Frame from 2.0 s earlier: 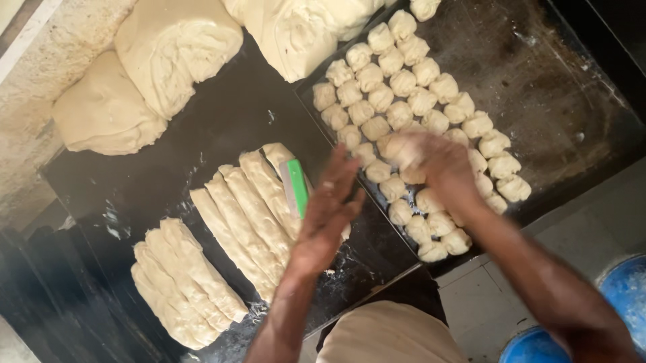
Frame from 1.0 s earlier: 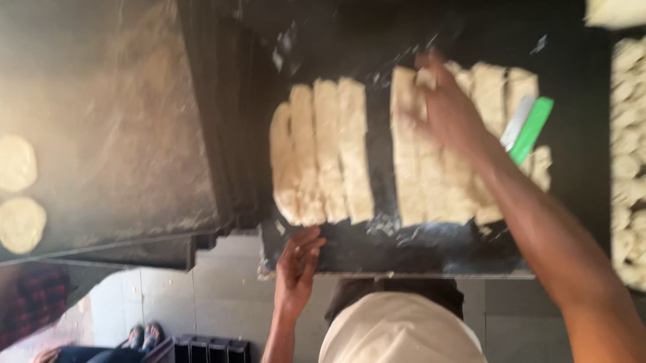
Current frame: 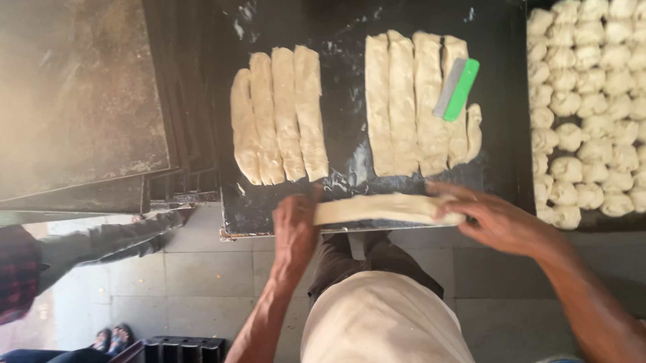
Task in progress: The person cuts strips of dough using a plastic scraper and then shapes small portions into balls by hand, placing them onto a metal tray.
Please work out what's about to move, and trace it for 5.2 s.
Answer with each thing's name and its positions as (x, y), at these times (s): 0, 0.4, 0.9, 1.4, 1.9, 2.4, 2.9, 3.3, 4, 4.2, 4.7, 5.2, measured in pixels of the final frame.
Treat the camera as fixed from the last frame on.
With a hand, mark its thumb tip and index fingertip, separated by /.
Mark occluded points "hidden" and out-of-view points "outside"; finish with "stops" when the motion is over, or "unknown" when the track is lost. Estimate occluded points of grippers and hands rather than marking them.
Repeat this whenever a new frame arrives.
green-handled dough scraper: (457, 89) (457, 89) (457, 89) (457, 89) (442, 82) (279, 174) (296, 174) (377, 165) (438, 162) (478, 178) (456, 80) (456, 80)
long dough strip: (384, 209) (348, 211) (364, 211) (331, 223) (336, 208) (322, 198) (331, 207) (331, 207) hidden hidden hidden hidden
small dough portion: hidden hidden hidden hidden hidden hidden (254, 202) (245, 219) (289, 219) (295, 216) (352, 187) (329, 195)
left hand: (326, 214)/(314, 195) (395, 220)/(391, 189) (335, 218)/(325, 199) (268, 230)/(268, 207) (263, 227)/(255, 197) (278, 233)/(251, 192) (254, 206)/(251, 190) (245, 231)/(246, 208) (289, 225)/(286, 200) (300, 219)/(308, 201) (354, 194)/(357, 174) (324, 199)/(331, 184)
right hand: (453, 229)/(432, 213) (418, 221)/(416, 199) (374, 249)/(411, 199) (268, 259)/(299, 205) (419, 85)/(458, 57) (269, 173)/(269, 153) (279, 183)/(282, 162) (348, 179)/(358, 158) (429, 177)/(450, 155) (461, 185)/(482, 167) (459, 135)/(448, 120) (420, 145)/(417, 132)

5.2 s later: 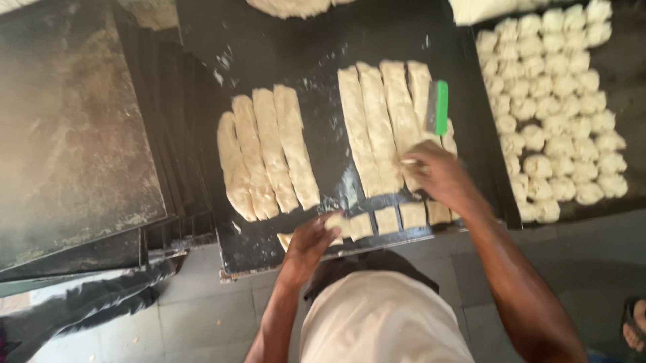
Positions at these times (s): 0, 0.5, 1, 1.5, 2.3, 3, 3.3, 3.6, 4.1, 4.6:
small dough portion: (336, 224) (340, 209) (358, 207) (275, 124) (328, 173) (306, 204) (334, 198) (417, 200) (630, 46) hidden
left hand: (333, 228)/(336, 213) (342, 223)/(343, 199) (350, 212)/(359, 195) (278, 131)/(275, 117) (324, 179)/(327, 156) (302, 217)/(307, 199) (334, 202)/(341, 196) (405, 204)/(418, 198) (432, 147)/(436, 138) (422, 208)/(425, 191)
right hand: (408, 167)/(404, 157) (411, 182)/(403, 166) (451, 223)/(448, 210) (313, 156)/(303, 149) (335, 184)/(338, 171) (314, 215)/(312, 195) (339, 218)/(336, 201) (416, 212)/(416, 199) (641, 46)/outside (528, 149)/(532, 138)

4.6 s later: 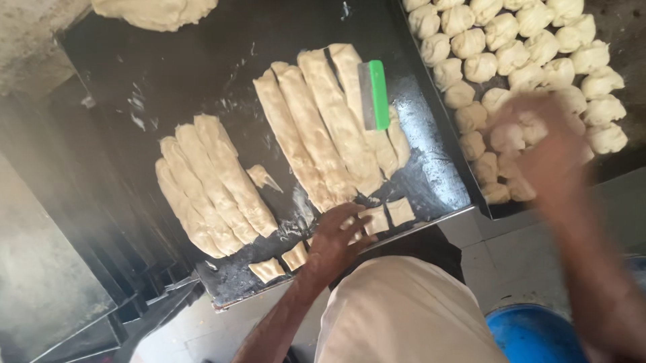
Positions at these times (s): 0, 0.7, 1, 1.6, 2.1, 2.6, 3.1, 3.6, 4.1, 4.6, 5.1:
small dough portion: (374, 220) (418, 188) (401, 194) (279, 257) (291, 257) (375, 214) (592, 129) (588, 14) hidden hidden hidden
small dough portion: (340, 241) (340, 241) hidden hidden hidden hidden hidden (345, 250) (311, 228) (261, 282) (252, 264)
dough end piece: (401, 211) (410, 233) (414, 243) (402, 200) (402, 200) (402, 200) (402, 200) (402, 200) (370, 189) (335, 177) hidden
left hand: (370, 234)/(369, 216) (414, 191)/(412, 170) (397, 201)/(398, 184) (278, 262)/(287, 242) (289, 251)/(287, 235) (375, 217)/(387, 212) (434, 166)/(445, 159) (343, 270)/(345, 255) (287, 231)/(303, 219) (252, 290)/(258, 275) (233, 283)/(242, 265)
right hand: (491, 141)/(496, 127) (401, 223)/(397, 209) (410, 252)/(411, 237) (286, 276)/(273, 273) (300, 279)/(296, 269) (384, 245)/(379, 224) (623, 114)/(574, 118) (586, 75)/(592, 69) (404, 208)/(399, 200) (335, 181)/(320, 168) (249, 199)/(236, 194)

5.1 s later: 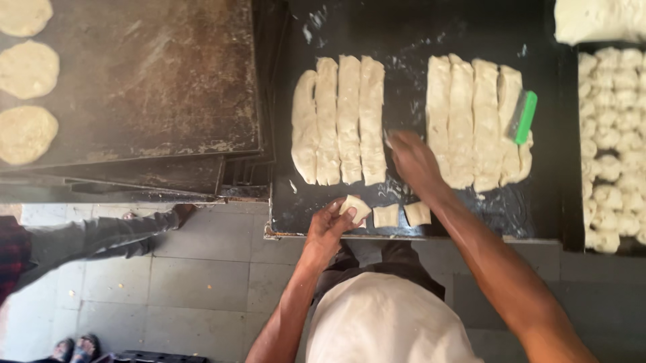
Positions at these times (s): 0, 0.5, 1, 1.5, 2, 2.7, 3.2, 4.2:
small dough portion: (354, 209) (386, 208) (395, 200) (434, 202) (522, 224) outside outside hidden
small dough portion: (417, 213) (417, 213) (417, 213) (417, 213) (415, 220) (411, 230) (415, 215) (423, 223)
left hand: (353, 208)/(358, 200) (386, 212)/(389, 195) (401, 217)/(411, 198) (429, 191)/(428, 180) (537, 209)/(549, 213) (431, 224)/(437, 210) (426, 212)/(426, 209) (420, 225)/(428, 214)
right hand: (395, 144)/(388, 134) (393, 206)/(389, 194) (410, 213)/(414, 185) (477, 207)/(468, 187) (551, 231)/(561, 210) outside (524, 196)/(526, 181) (433, 241)/(435, 225)

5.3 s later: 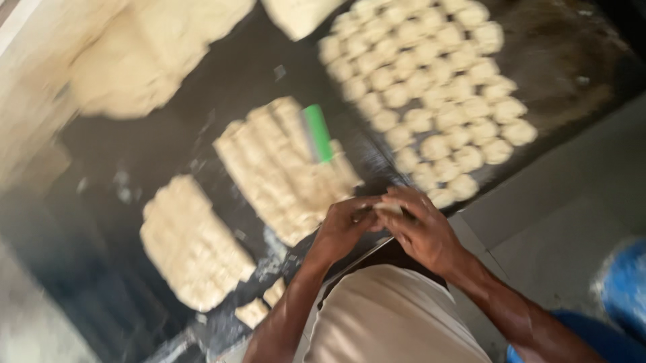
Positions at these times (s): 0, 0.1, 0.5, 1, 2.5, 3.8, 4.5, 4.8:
small dough portion: (388, 208) (405, 188) (508, 48) (508, 48) hidden hidden hidden hidden
small dough portion: (275, 292) (275, 292) (275, 292) (265, 275) (250, 310) (594, 83) (516, 70) (516, 70)
small dough portion: (251, 313) (251, 313) (251, 313) (251, 313) (251, 313) (251, 313) (239, 310) (275, 300)
left hand: (374, 213)/(384, 199) (382, 210)/(392, 188) (276, 251)/(263, 234) (257, 281)/(265, 268) (259, 312)/(258, 290) (332, 214)/(337, 195) (225, 319)/(228, 303) (275, 299)/(273, 277)
right hand: (386, 224)/(379, 208) (411, 190)/(404, 179) (529, 51)/(544, 30) (364, 181)/(360, 166) (268, 304)/(254, 295) (611, 81)/(591, 81) (363, 179)/(358, 165) (349, 182)/(337, 167)

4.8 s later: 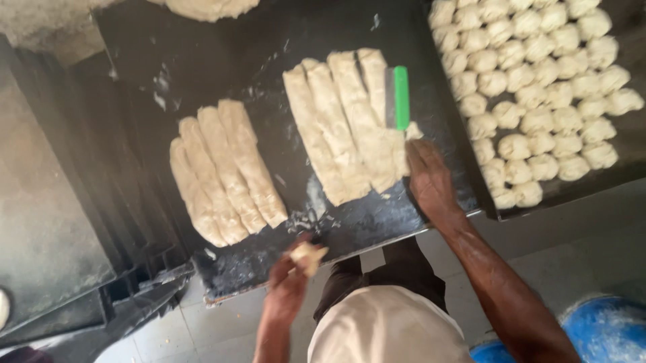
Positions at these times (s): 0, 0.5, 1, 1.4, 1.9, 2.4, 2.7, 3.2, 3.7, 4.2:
small dough portion: (307, 258) (296, 227) (304, 195) (326, 222) (318, 245) (341, 219) (393, 198) (603, 171) hidden hidden
left hand: (304, 259)/(304, 238) (292, 232)/(293, 215) (305, 198)/(301, 183) (318, 231)/(322, 205) (317, 245)/(330, 225) (346, 213)/(345, 198) (396, 201)/(396, 186) (483, 159)/(499, 148) (279, 210)/(276, 197) (245, 299)/(247, 284)
right hand: (417, 165)/(412, 146) (420, 202)/(419, 187) (319, 239)/(305, 228) (336, 227)/(340, 212) (324, 257)/(318, 242) (374, 256)/(363, 247) (403, 205)/(400, 187) (643, 166)/(606, 164) outside (239, 134)/(234, 109)

